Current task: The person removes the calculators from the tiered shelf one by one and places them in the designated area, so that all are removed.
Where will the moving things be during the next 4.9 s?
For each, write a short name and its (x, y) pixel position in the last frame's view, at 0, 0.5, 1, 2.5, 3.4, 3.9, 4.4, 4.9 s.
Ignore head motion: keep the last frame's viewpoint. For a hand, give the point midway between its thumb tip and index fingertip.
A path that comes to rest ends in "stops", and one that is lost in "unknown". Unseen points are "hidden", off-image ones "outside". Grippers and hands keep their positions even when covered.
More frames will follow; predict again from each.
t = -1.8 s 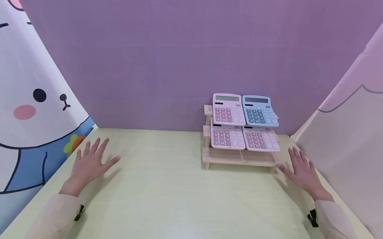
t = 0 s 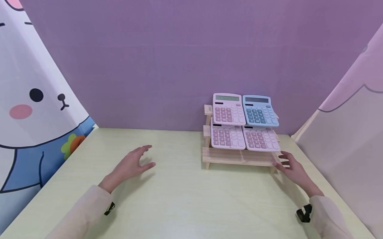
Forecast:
left hand: (152, 156) (163, 156) (176, 155) (200, 150) (204, 152) stops

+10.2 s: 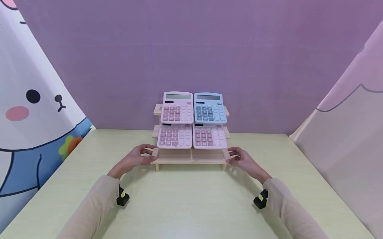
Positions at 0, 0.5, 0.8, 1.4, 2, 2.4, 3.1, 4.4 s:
right hand: (226, 156) (227, 156) (229, 155) (235, 142) (235, 129) (231, 125) (225, 121) (223, 118)

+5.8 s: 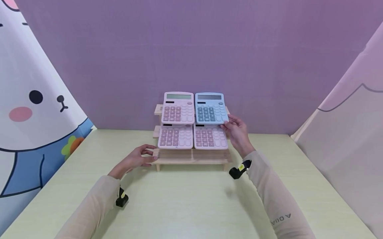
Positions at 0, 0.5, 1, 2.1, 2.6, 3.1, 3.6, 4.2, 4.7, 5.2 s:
blue calculator: (211, 108) (213, 107) (219, 108) (237, 110) (243, 113) (247, 116) (248, 123) (246, 132) (244, 136) (244, 141)
right hand: (225, 119) (227, 118) (234, 119) (251, 122) (257, 125) (261, 128) (262, 135) (259, 143) (258, 147) (257, 150)

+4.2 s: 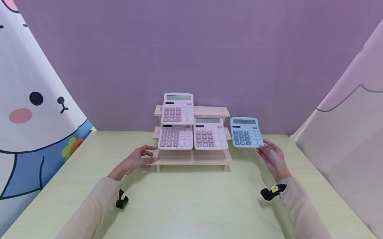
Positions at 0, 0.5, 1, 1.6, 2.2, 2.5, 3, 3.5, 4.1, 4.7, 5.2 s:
blue calculator: (246, 132) (245, 137) (244, 141) (244, 144) stops
right hand: (259, 143) (258, 147) (257, 151) (256, 152) stops

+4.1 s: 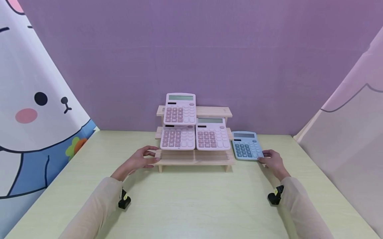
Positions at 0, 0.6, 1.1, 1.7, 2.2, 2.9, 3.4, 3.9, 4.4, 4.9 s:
right hand: (260, 155) (259, 155) (260, 156) (263, 153) (260, 149) (252, 145) (246, 140) (240, 136) (230, 133) (218, 131)

